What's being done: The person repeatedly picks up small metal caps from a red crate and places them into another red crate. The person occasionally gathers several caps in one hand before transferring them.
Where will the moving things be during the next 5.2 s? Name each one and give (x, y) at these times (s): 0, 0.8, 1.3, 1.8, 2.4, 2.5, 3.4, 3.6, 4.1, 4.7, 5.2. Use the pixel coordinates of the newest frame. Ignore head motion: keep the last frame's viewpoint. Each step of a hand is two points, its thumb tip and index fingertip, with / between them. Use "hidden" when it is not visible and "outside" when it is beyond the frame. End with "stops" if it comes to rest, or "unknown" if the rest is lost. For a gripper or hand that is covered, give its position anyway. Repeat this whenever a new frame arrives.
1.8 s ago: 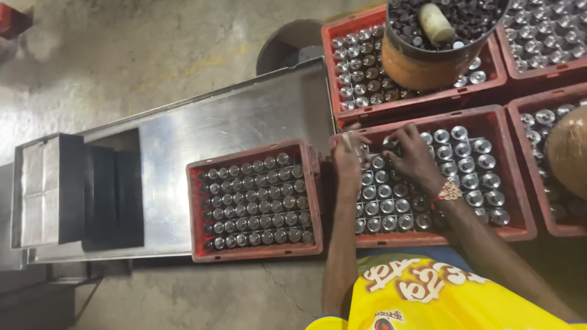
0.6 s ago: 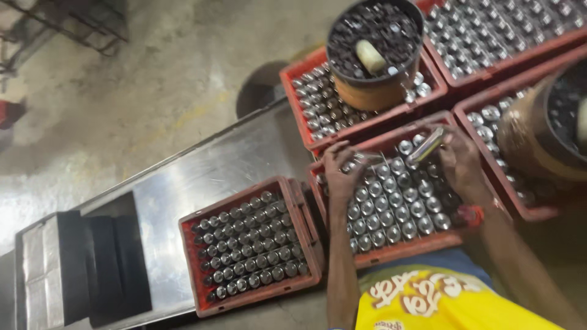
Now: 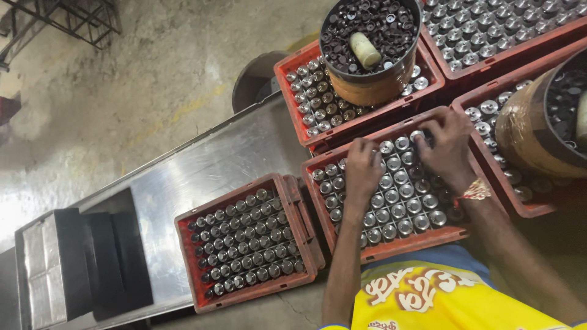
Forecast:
shiny metal cylinder: hidden (442, 140) (425, 135) (423, 137) stops
shiny metal cylinder: hidden hidden hidden hidden (344, 184) (346, 184) (362, 172) (366, 171) (344, 184) hidden hidden
left hand: (380, 153)/(378, 145) (387, 139)/(386, 137) (373, 155)/(369, 151) (335, 196)/(321, 186) (338, 200)/(317, 183) (332, 207)/(316, 196) (336, 197)/(318, 184) (338, 200)/(319, 185) (332, 194)/(327, 187) (332, 192)/(329, 171) (334, 187)/(325, 178)
right hand: (415, 138)/(421, 127) (440, 127)/(434, 118) (416, 141)/(418, 125) (400, 151)/(403, 143) (341, 195)/(342, 176) (341, 194)/(346, 179) (351, 181)/(355, 169) (366, 153)/(347, 156) (347, 191)/(344, 180) (369, 180)/(374, 166) (366, 182)/(375, 162)

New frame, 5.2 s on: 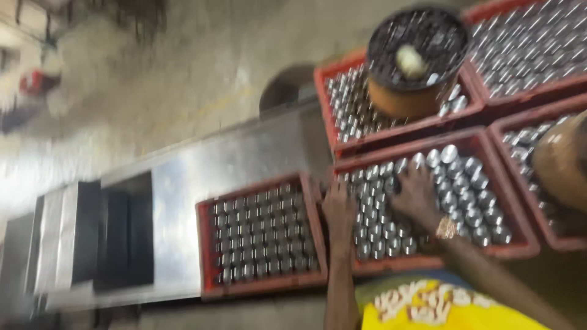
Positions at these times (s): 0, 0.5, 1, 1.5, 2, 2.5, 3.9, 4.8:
shiny metal cylinder: hidden (365, 183) (351, 191) (373, 188) hidden hidden hidden hidden
shiny metal cylinder: hidden hidden (404, 180) (392, 186) hidden hidden hidden hidden
shiny metal cylinder: hidden hidden hidden hidden (404, 181) (385, 176) hidden hidden
shiny metal cylinder: hidden hidden hidden hidden (425, 180) (448, 172) hidden hidden
left hand: (353, 192)/(345, 181) (368, 192)/(380, 178) (364, 195)/(357, 181) (381, 190)/(378, 180) (400, 189)/(412, 175) (384, 175)/(375, 158) (409, 190)/(402, 175) (434, 180)/(437, 167)
right hand: (386, 192)/(397, 174) (382, 190)/(396, 170) (412, 179)/(412, 167) (387, 196)/(389, 180) (415, 189)/(427, 166) (453, 170)/(447, 156) (455, 182)/(465, 166) (444, 183)/(456, 165)

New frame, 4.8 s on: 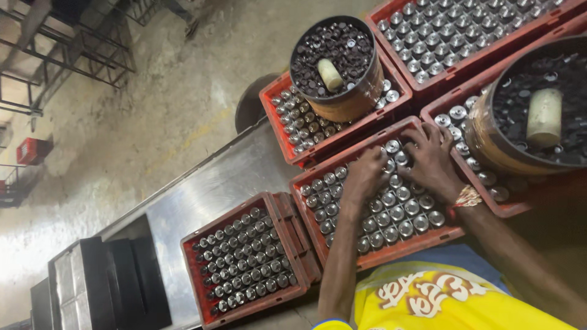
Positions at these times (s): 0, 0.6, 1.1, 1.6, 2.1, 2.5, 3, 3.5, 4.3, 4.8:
shiny metal cylinder: hidden hidden hidden (429, 157) (413, 151) stops
shiny metal cylinder: hidden hidden hidden hidden hidden (313, 236) (317, 219) (323, 221) hidden hidden
shiny metal cylinder: hidden hidden hidden hidden hidden (338, 205) (346, 194) (337, 209) hidden hidden
shiny metal cylinder: hidden hidden hidden hidden hidden hidden hidden hidden (350, 201) (335, 207)
shiny metal cylinder: hidden hidden hidden hidden hidden hidden hidden hidden (363, 198) (375, 194)
left hand: (389, 170)/(388, 157) (394, 173)/(384, 160) (380, 177)/(379, 173) (330, 219)/(313, 211) (333, 219)/(313, 208) (312, 246)/(296, 231) (327, 222)/(313, 213) (331, 224)/(321, 215) (348, 204)/(349, 195) (336, 206)/(338, 199)
right hand: (402, 169)/(409, 149) (400, 173)/(399, 160) (417, 165)/(422, 146) (419, 163)/(429, 149) (372, 183)/(372, 176) (349, 220)/(333, 206) (349, 195)/(337, 177) (337, 217)/(331, 205) (357, 209)/(365, 189) (368, 200)/(370, 183)

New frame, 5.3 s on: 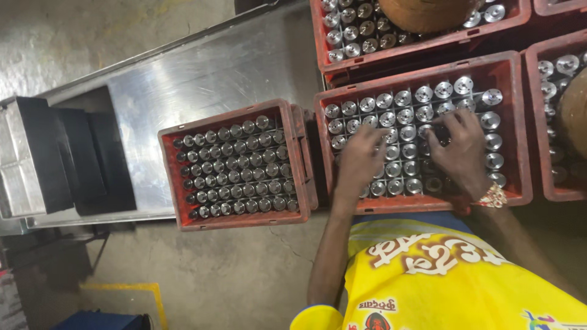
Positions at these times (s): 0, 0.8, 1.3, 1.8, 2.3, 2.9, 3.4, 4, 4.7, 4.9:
shiny metal cylinder: (408, 133) (382, 130) (409, 143) hidden hidden hidden hidden hidden hidden hidden
shiny metal cylinder: (427, 132) (451, 130) (426, 131) hidden hidden hidden hidden hidden hidden hidden
shiny metal cylinder: hidden hidden (445, 130) (445, 123) (445, 116) (434, 109) (447, 119) hidden hidden hidden
shiny metal cylinder: hidden hidden hidden hidden (466, 118) (494, 112) (464, 113) hidden hidden hidden
left hand: (387, 144)/(388, 131) (395, 132)/(397, 129) (419, 150)/(414, 133) (431, 144)/(450, 128) (448, 126)/(452, 117) (453, 101)/(436, 85) (462, 126)/(458, 116) (444, 130)/(442, 122) (405, 145)/(406, 138) (395, 148)/(397, 142)
right hand: (424, 131)/(435, 123) (437, 137)/(453, 108) (458, 129)/(468, 121) (457, 139)/(479, 124) (448, 130)/(473, 110) (476, 108)/(495, 91) (453, 118)/(464, 98) (469, 120)/(490, 92) stops

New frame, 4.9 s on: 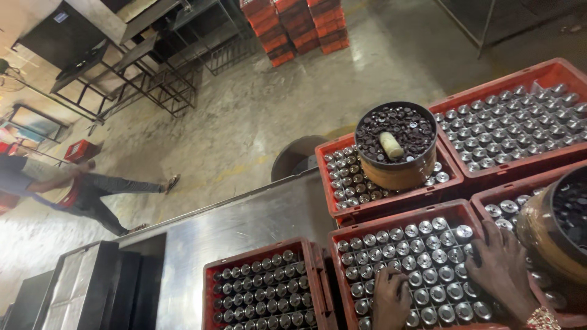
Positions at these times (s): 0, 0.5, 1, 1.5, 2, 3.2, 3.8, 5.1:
shiny metal cylinder: (471, 250) (484, 257) (475, 254) (475, 253) hidden hidden (476, 253) (476, 253)
shiny metal cylinder: hidden hidden hidden hidden hidden (388, 270) (372, 292) hidden
left hand: (405, 285)/(406, 279) (398, 287)/(398, 282) (393, 282)/(394, 277) (381, 289)/(380, 282) (361, 298)/(351, 284) (351, 286)/(344, 277) (367, 307)/(360, 295) (389, 299)/(381, 282)
right hand: (466, 258)/(472, 236) (491, 263)/(491, 244) (470, 257)/(471, 245) (480, 254)/(479, 247) (372, 296)/(358, 281) (380, 276)/(383, 263) (393, 288)/(392, 278) (404, 297)/(408, 279)

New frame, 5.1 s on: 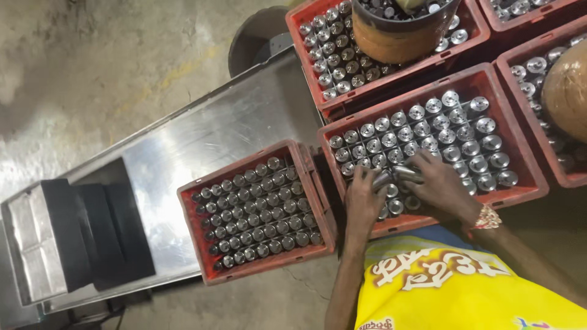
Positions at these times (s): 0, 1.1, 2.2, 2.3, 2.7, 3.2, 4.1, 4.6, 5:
shiny metal cylinder: hidden hidden (443, 143) (443, 141) (429, 149) (448, 158) hidden hidden hidden
shiny metal cylinder: hidden hidden (472, 147) (474, 145) (519, 150) (478, 150) hidden hidden hidden
shiny metal cylinder: hidden hidden hidden hidden (498, 140) (513, 144) (540, 151) (498, 146) (503, 144)
left hand: (388, 184)/(379, 169) (403, 161)/(400, 150) (440, 165)/(449, 147) (445, 162)/(448, 148) (428, 144)/(432, 137) (455, 164)/(458, 147) (441, 157)/(440, 153) (380, 175)/(377, 168) (362, 209)/(354, 201)
right hand: (402, 180)/(406, 161) (462, 149)/(455, 128) (463, 151)/(478, 127) (462, 150)/(476, 128) (512, 144)/(509, 128) (471, 152)/(476, 140) (506, 165)/(519, 145) (488, 151)/(492, 139) (509, 162)/(492, 146)

